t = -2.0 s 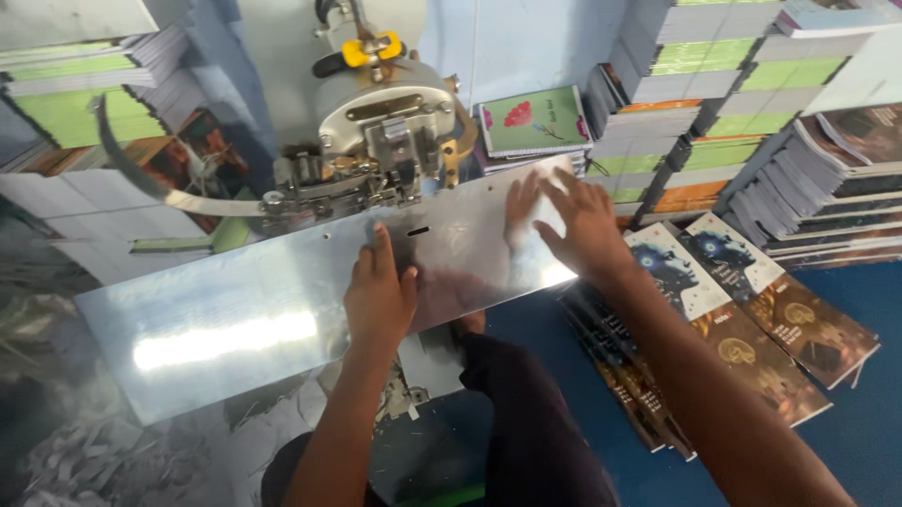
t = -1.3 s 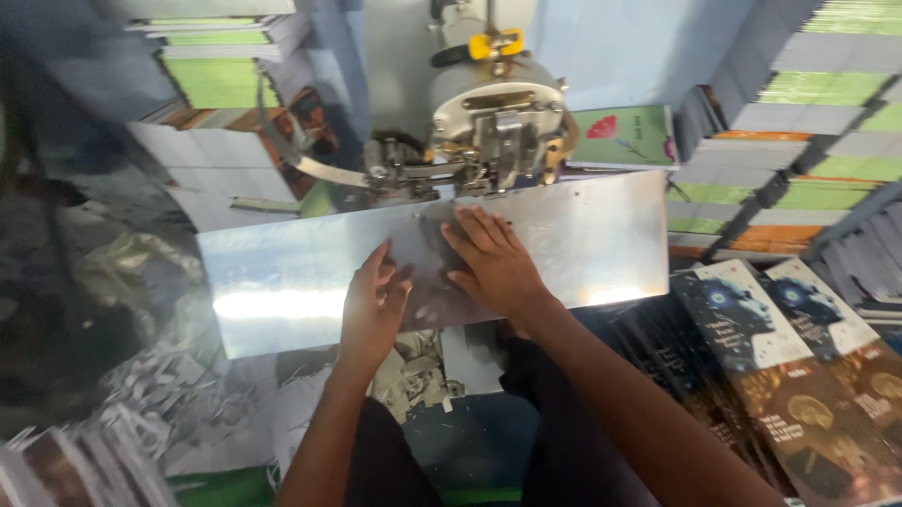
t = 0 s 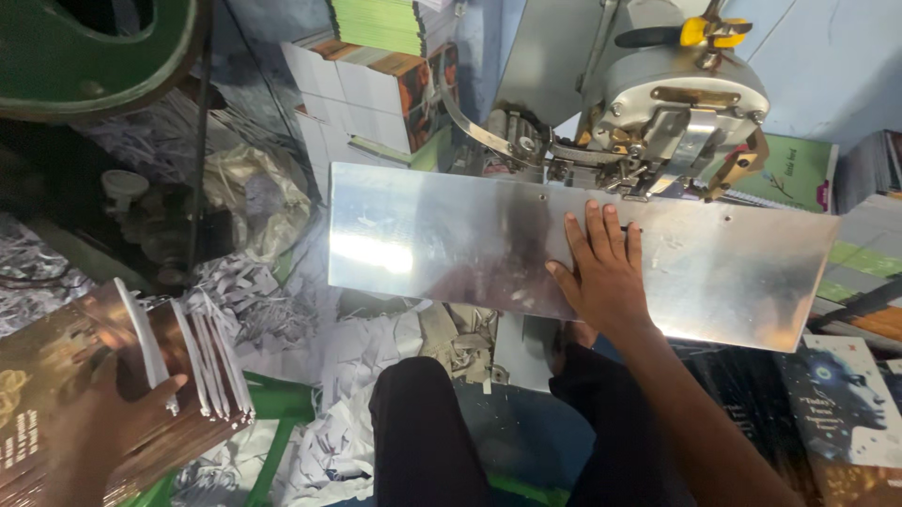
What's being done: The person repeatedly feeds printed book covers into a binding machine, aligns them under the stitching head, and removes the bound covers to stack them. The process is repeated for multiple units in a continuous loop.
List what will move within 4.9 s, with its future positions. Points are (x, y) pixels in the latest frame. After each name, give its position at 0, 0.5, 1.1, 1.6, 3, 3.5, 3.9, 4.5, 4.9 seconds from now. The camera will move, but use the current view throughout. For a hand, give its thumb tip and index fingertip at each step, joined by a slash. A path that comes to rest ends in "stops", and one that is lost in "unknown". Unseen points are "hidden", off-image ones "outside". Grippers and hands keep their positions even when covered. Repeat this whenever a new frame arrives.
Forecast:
long blue and brown printed booklet: (49, 380) (62, 373) (86, 370) (88, 392) (47, 410) (83, 412) (85, 412) (116, 409) (189, 381)
left hand: (180, 386)/(104, 353) (164, 413)/(120, 376) (136, 424)/(119, 397) (180, 429)/(168, 389) (303, 417)/(279, 378) (230, 314)/(220, 301) (221, 318)/(210, 311) (237, 314)/(225, 317) (87, 295)/(72, 333)
right hand: (550, 266)/(572, 217) (552, 269)/(573, 220) (550, 269)/(571, 220) (534, 262)/(555, 221) (288, 367)/(286, 355) (323, 370)/(321, 348) (327, 371)/(337, 334) (357, 384)/(348, 384) (434, 369)/(420, 371)

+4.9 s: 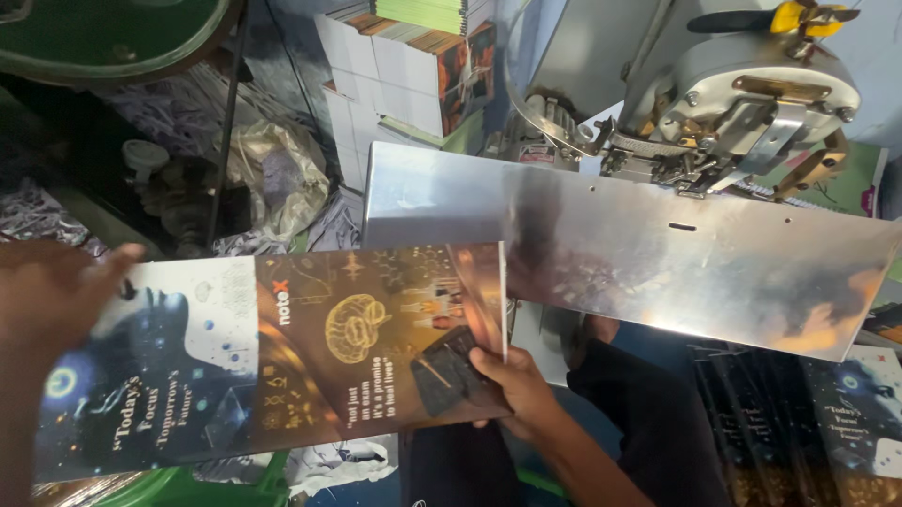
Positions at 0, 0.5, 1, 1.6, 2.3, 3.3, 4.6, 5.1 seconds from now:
long blue and brown printed booklet: (258, 352) (275, 336) (289, 262) (266, 277) (222, 196) (351, 191) (496, 219) (517, 227)
left hand: (120, 258)/(103, 297) (77, 237)/(108, 264) (144, 288)/(158, 305) (180, 320)/(183, 328) (192, 362)/(187, 360) (177, 117)/(173, 102) (321, 131)/(324, 120) (339, 137)/(343, 124)
right hand: (477, 353)/(461, 354) (512, 348)/(498, 346) (534, 289)/(518, 297) (573, 264)/(565, 309) (524, 254)/(517, 271) (559, 190)/(550, 204) (711, 211)/(734, 222) (735, 226)/(749, 184)

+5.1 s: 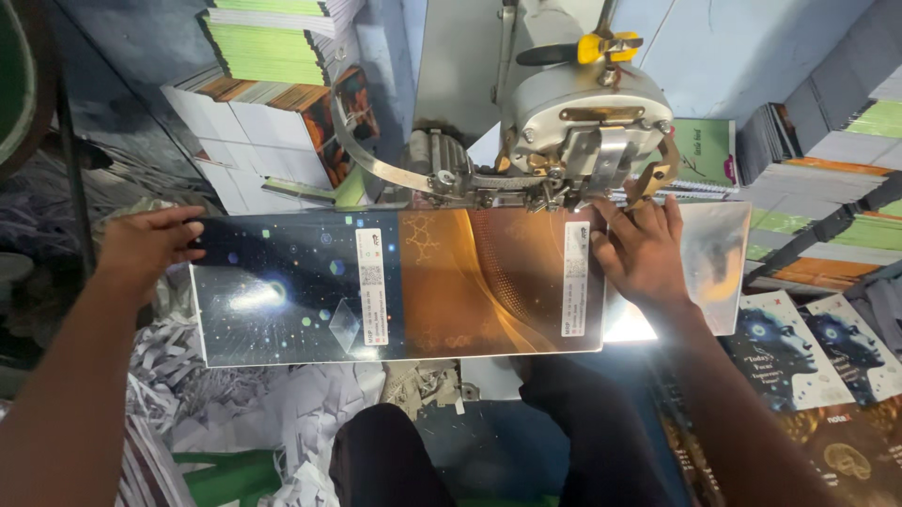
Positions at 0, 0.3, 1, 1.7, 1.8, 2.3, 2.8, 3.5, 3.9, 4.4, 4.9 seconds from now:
long blue and brown printed booklet: (402, 284) (405, 285) (444, 285) (475, 282) (482, 283) (522, 281) (537, 282) (588, 280) (600, 277) (621, 278) (654, 275)
left hand: (196, 229)/(199, 213) (199, 230)/(202, 214) (244, 234)/(238, 217) (278, 230)/(272, 211) (284, 231)/(278, 212) (325, 231)/(319, 213) (338, 235)/(324, 219) (387, 250)/(394, 234) (396, 248)/(404, 231) (423, 252)/(433, 229) (456, 246)/(468, 226)
right hand: (598, 241)/(599, 199) (601, 242)/(606, 200) (639, 244)/(645, 202) (673, 240)/(678, 198) (679, 240)/(682, 198) (721, 235)/(722, 196) (713, 230)/(736, 193) (632, 242)/(644, 200) (641, 238)/(654, 196) (589, 239)/(598, 199) (625, 236)/(635, 201)

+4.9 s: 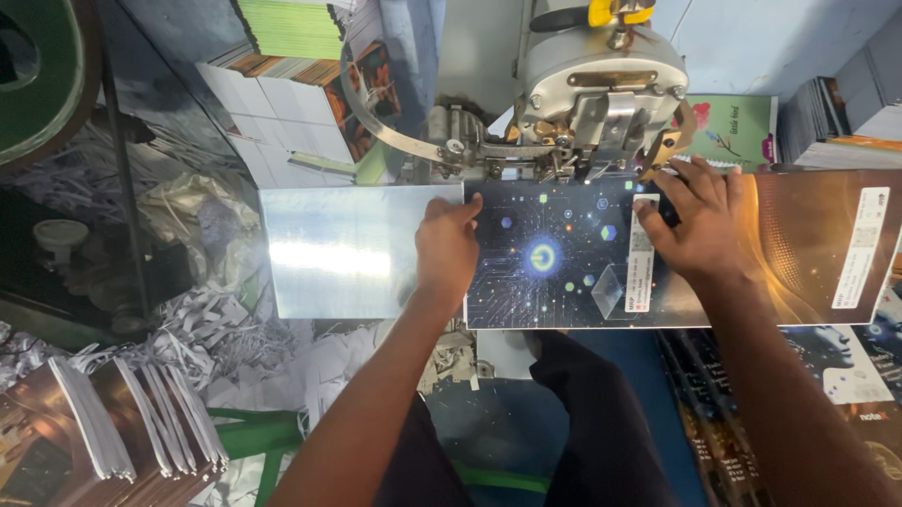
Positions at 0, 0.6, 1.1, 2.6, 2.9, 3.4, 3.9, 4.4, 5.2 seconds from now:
long blue and brown printed booklet: (668, 251) (697, 250) (726, 251) (777, 242) (820, 248) outside outside outside outside
left hand: (468, 218)/(481, 198) (496, 214)/(508, 200) (527, 216)/(539, 200) (556, 231)/(564, 190) (564, 230)/(566, 189) (570, 236)/(572, 194) stops
right hand: (641, 211)/(653, 176) (589, 221)/(601, 174) (611, 220)/(624, 173) (767, 226)/(754, 162) (837, 231)/(837, 193) outside outside outside outside

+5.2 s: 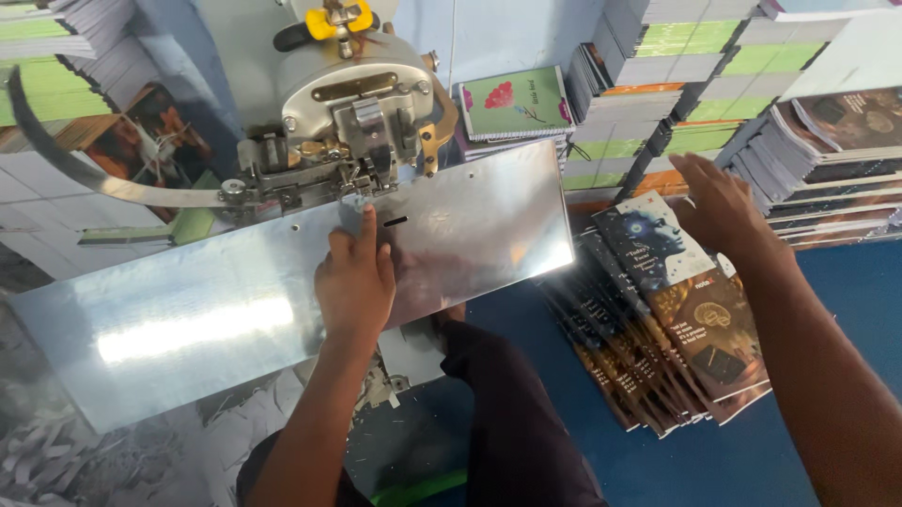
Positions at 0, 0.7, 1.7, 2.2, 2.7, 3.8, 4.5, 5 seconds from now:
left hand: (386, 249)/(370, 207) (382, 255)/(343, 216) (337, 318)/(340, 301) (92, 471)/(61, 447) outside outside outside outside
right hand: (674, 203)/(678, 157) (485, 209)/(467, 169) (349, 279)/(312, 245) (327, 284)/(295, 253) (325, 285)/(294, 253) (221, 328)/(208, 302) (88, 504)/(87, 495) outside/(98, 474)

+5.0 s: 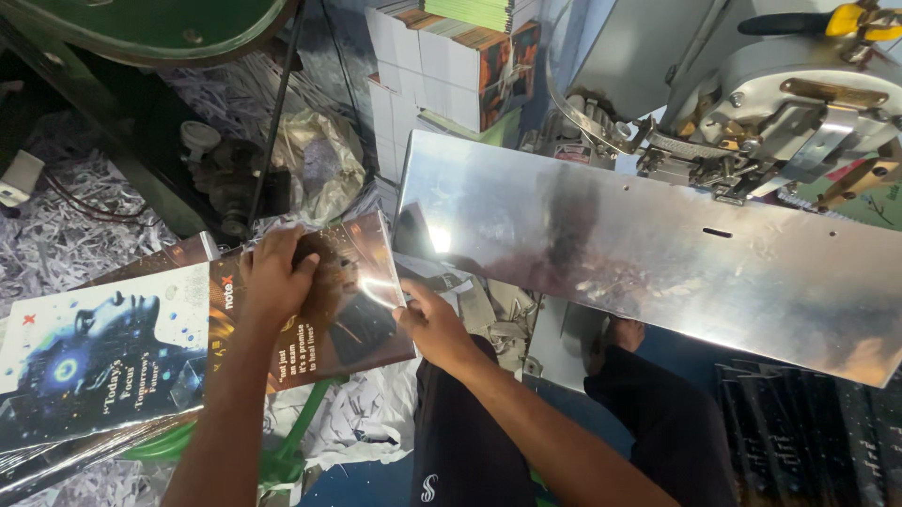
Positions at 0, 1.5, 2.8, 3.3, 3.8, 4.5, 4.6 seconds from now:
long blue and brown printed booklet: (209, 338) (352, 326) (424, 256) (341, 218) (299, 108) (381, 144) (389, 149)
left hand: (313, 257)/(300, 226) (277, 223)/(248, 194) (135, 183)/(133, 169) (58, 123)/(59, 104) (77, 77)/(72, 54) (194, 56)/(190, 33) (205, 61)/(201, 36)
right hand: (397, 315)/(395, 284) (561, 358)/(543, 358) (769, 290)/(667, 304) (642, 326)/(628, 327) (574, 241)/(562, 235) (581, 189)/(569, 188) (584, 186)/(571, 188)

